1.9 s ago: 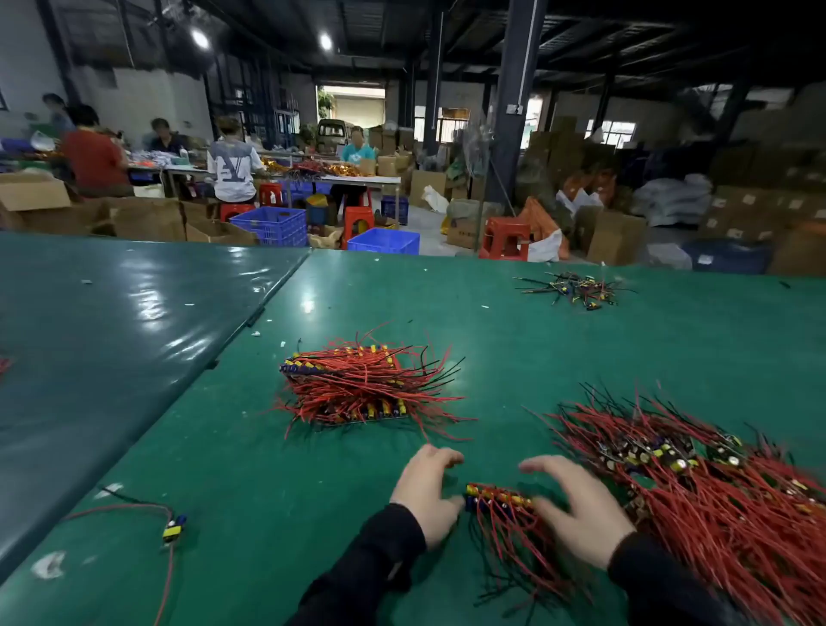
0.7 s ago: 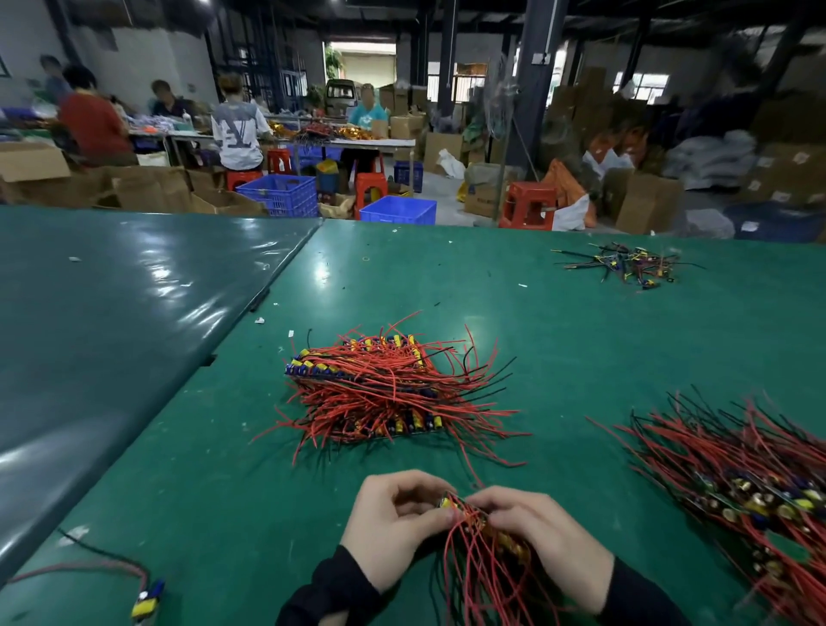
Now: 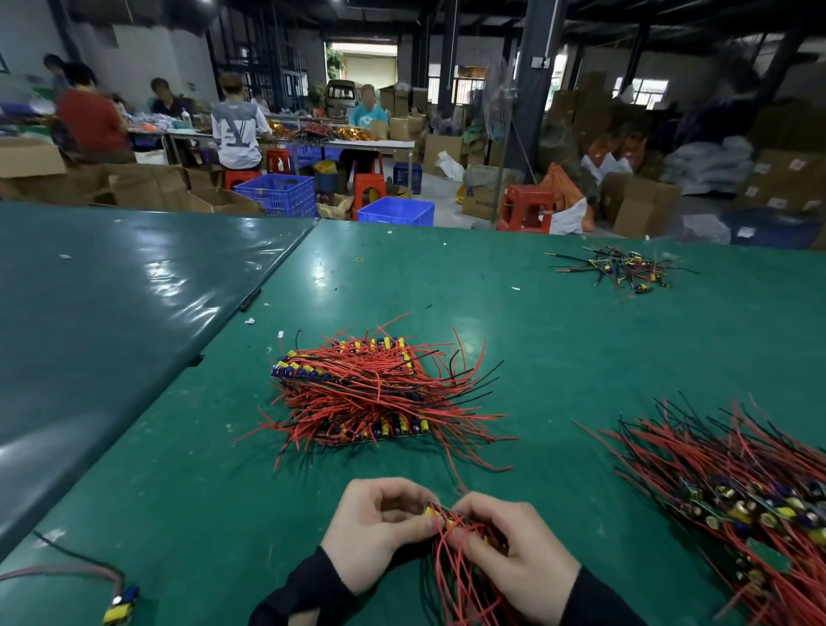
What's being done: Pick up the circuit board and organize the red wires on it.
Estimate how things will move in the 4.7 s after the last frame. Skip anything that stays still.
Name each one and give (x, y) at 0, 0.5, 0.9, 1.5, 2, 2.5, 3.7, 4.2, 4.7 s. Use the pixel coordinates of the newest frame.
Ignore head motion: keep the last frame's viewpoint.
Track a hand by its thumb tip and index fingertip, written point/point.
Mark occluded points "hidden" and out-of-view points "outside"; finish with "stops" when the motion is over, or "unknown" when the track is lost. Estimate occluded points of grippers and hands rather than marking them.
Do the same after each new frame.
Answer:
strip of circuit boards with red wires: (470, 530) (461, 534) (457, 497) (491, 512) (516, 571) stops
small circuit board with red wires: (431, 514) (419, 515) (422, 519) (409, 494) (411, 504) (374, 462) (438, 567) (443, 584) (461, 571)
left hand: (439, 528)/(437, 512) (428, 533)/(432, 520) (438, 525)/(444, 500) (425, 500)/(434, 489) (435, 503)/(438, 495) (385, 459)/(388, 445) (435, 567)/(434, 535) (431, 552)/(427, 533) (454, 527)/(443, 513)
right hand: (445, 527)/(447, 533) (440, 531)/(438, 537) (438, 529)/(434, 518) (466, 533)/(450, 500) (529, 510)/(506, 479) (434, 605)/(418, 565) (432, 542)/(405, 586) (436, 585)/(412, 622) (434, 529)/(431, 571)

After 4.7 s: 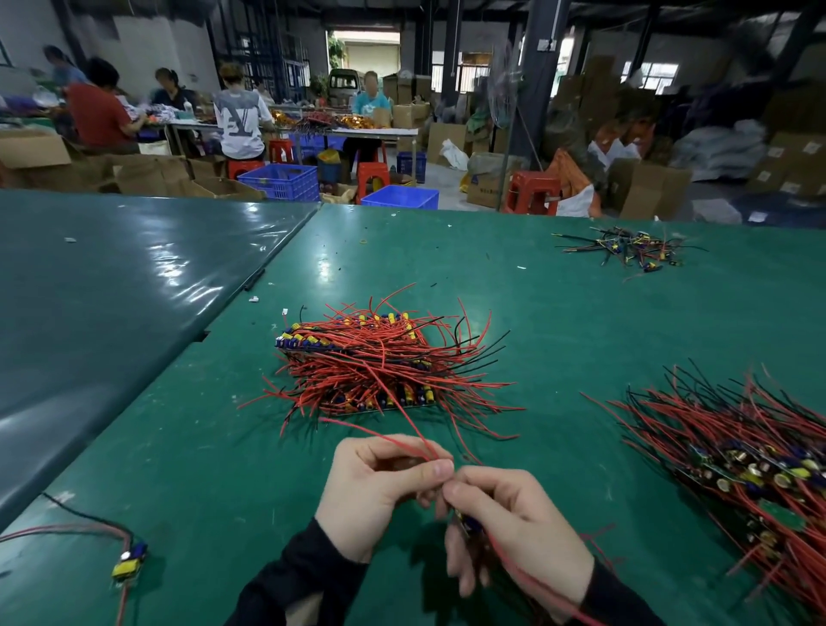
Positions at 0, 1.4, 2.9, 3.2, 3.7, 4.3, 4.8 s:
small circuit board with red wires: (467, 525) (458, 543) (459, 523) (447, 545) (486, 454) (446, 467) (438, 486)
left hand: (460, 482)/(449, 469) (429, 460)/(437, 452) (453, 477)/(445, 479) (428, 450)/(432, 457) (474, 491)/(471, 444) (438, 444)/(443, 455) (434, 449)/(442, 456)
right hand: (440, 486)/(437, 524) (425, 502)/(431, 548) (436, 491)/(433, 531) (413, 499)/(404, 530) (494, 438)/(478, 431) (459, 461)/(443, 463) (434, 484)/(416, 486)

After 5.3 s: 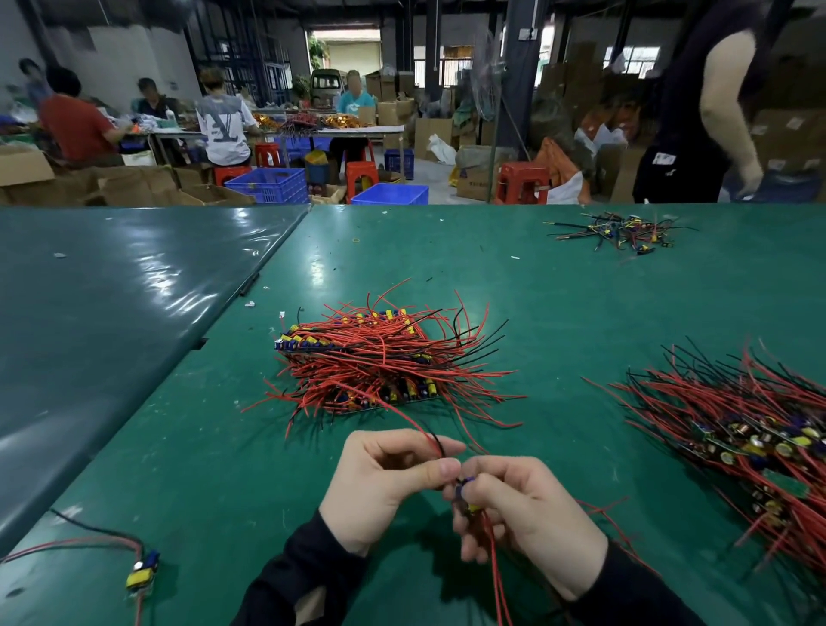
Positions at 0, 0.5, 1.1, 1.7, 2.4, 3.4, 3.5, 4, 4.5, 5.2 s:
strip of circuit boards with red wires: (537, 496) (537, 496) (537, 496) (537, 496) (537, 496) (537, 496) (537, 496) (537, 496) (537, 496) (495, 491)
small circuit board with red wires: (467, 496) (478, 528) (468, 530) (476, 543) (476, 545) (489, 521) hidden hidden hidden hidden
small circuit board with red wires: hidden hidden hidden hidden hidden hidden hidden (498, 488) (498, 488) (468, 479)
left hand: (464, 478)/(463, 460) (467, 467)/(467, 472) (458, 456)/(470, 473) (435, 451)/(451, 452) (409, 416)/(415, 445) (376, 405)/(374, 432) unknown
right hand: (457, 492)/(445, 505) (433, 485)/(436, 525) (435, 490)/(450, 541) (432, 502)/(444, 550) (431, 505)/(453, 547) (562, 569)/(555, 617) unknown

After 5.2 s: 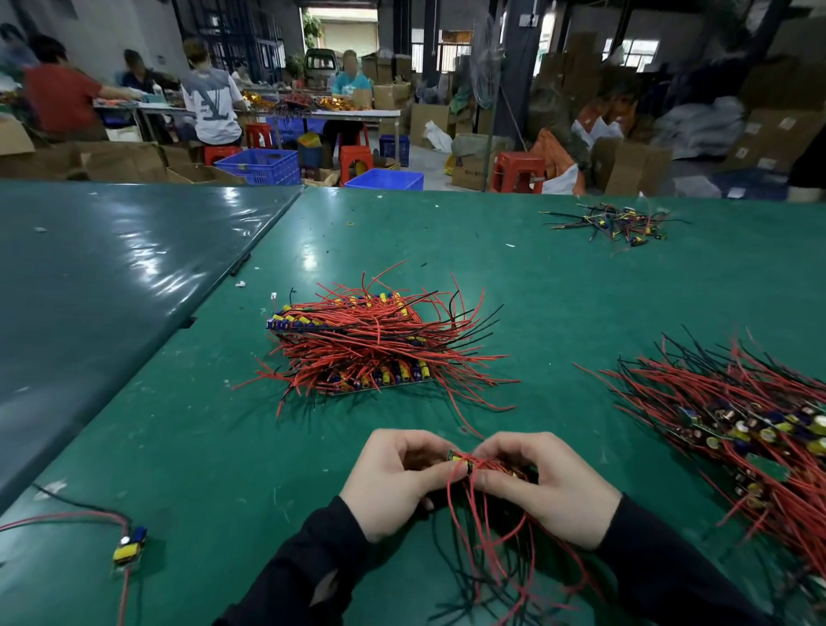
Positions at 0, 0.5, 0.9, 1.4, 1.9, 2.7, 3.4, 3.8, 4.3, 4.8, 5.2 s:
strip of circuit boards with red wires: (490, 467) (506, 483) (535, 473) (542, 436) stops
small circuit board with red wires: (458, 462) (454, 474) (422, 435) (387, 403) (461, 462) (475, 461) (507, 503) (494, 510) (489, 515) (491, 515) (483, 535)
left hand: (463, 467)/(463, 466) (459, 482)/(472, 484) (435, 441)/(443, 427) (396, 394)/(390, 375) (482, 451)/(493, 446) (464, 440)/(463, 433) (499, 472)/(499, 466) (478, 462)/(487, 453) (483, 460)/(478, 458) (459, 436)/(469, 443) (428, 419)/(445, 424)
right hand: (465, 475)/(469, 474) (474, 490)/(477, 491) (504, 481)/(503, 465) (556, 410)/(542, 396) (475, 479)/(458, 453) (470, 470)/(453, 473) (481, 475)/(482, 506) (467, 471)/(468, 494) (452, 485)/(466, 513) (460, 483)/(473, 519) (449, 498)/(462, 537)

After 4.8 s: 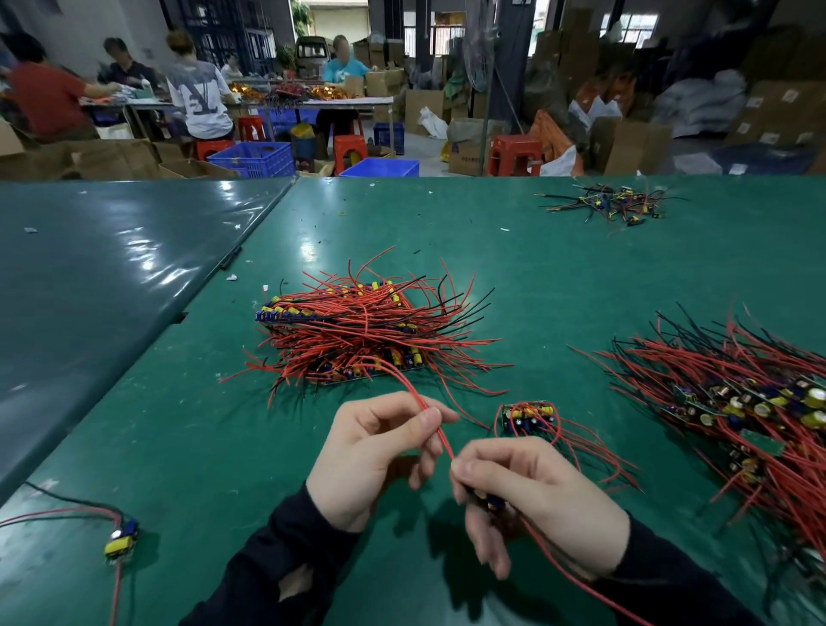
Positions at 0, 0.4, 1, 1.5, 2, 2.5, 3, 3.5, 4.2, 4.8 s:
small circuit board with red wires: (488, 499) (480, 519) (471, 531) (468, 538) (468, 537) (483, 538) (485, 510) (465, 553) (472, 528) (467, 472)
left hand: (445, 421)/(456, 427) (417, 405)/(434, 410) (404, 407)/(423, 407) (386, 388)/(417, 391) (380, 389)/(407, 402) (383, 386)/(403, 394) (378, 388)/(382, 400) (396, 401)/(409, 408) (376, 376)/(395, 386) (375, 369)/(418, 390)
right hand: (446, 467)/(460, 503) (438, 483)/(450, 521) (432, 502)/(447, 539) (428, 509)/(447, 547) (428, 509)/(445, 546) (430, 510)/(449, 542) (445, 483)/(460, 516) (410, 547)/(433, 560) (427, 495)/(449, 536) (461, 456)/(444, 448)

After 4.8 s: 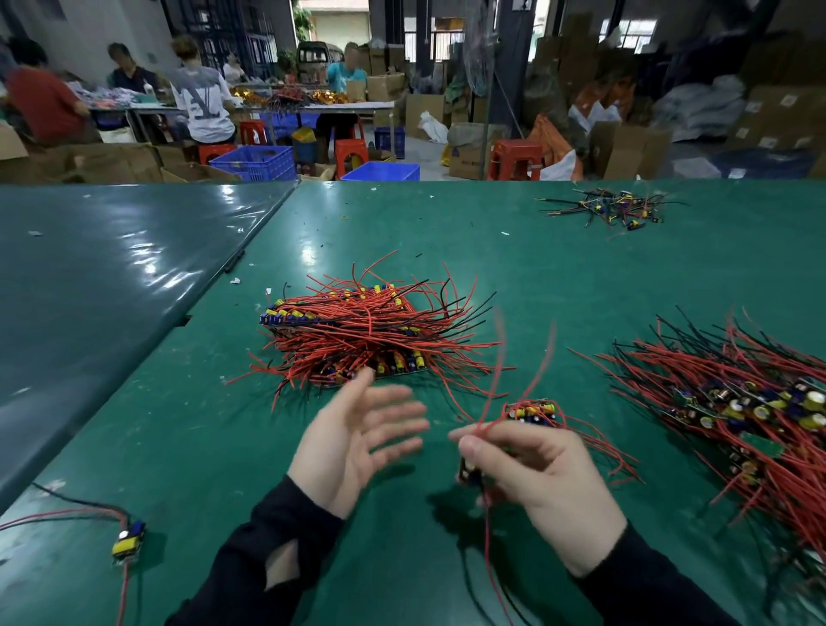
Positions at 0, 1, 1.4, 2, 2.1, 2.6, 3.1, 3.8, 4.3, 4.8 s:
small circuit board with red wires: (471, 472) (458, 427) (453, 435) (461, 445) (460, 448) (470, 469) (492, 490) (499, 510) stops
left hand: (379, 372)/(421, 392) (452, 422)/(465, 407) (454, 420)/(461, 417) (461, 434)/(467, 425) (459, 439)/(466, 435) (464, 443)/(476, 450) (474, 448)/(477, 450) (442, 422)/(464, 436) (420, 405)/(440, 412) (404, 390)/(413, 421)
right hand: (465, 456)/(448, 449) (455, 470)/(478, 450) (460, 460)/(446, 467) (449, 464)/(453, 476) (437, 469)/(455, 481) (449, 476)/(433, 479) (455, 451)/(467, 499) (448, 470)/(477, 519) stops

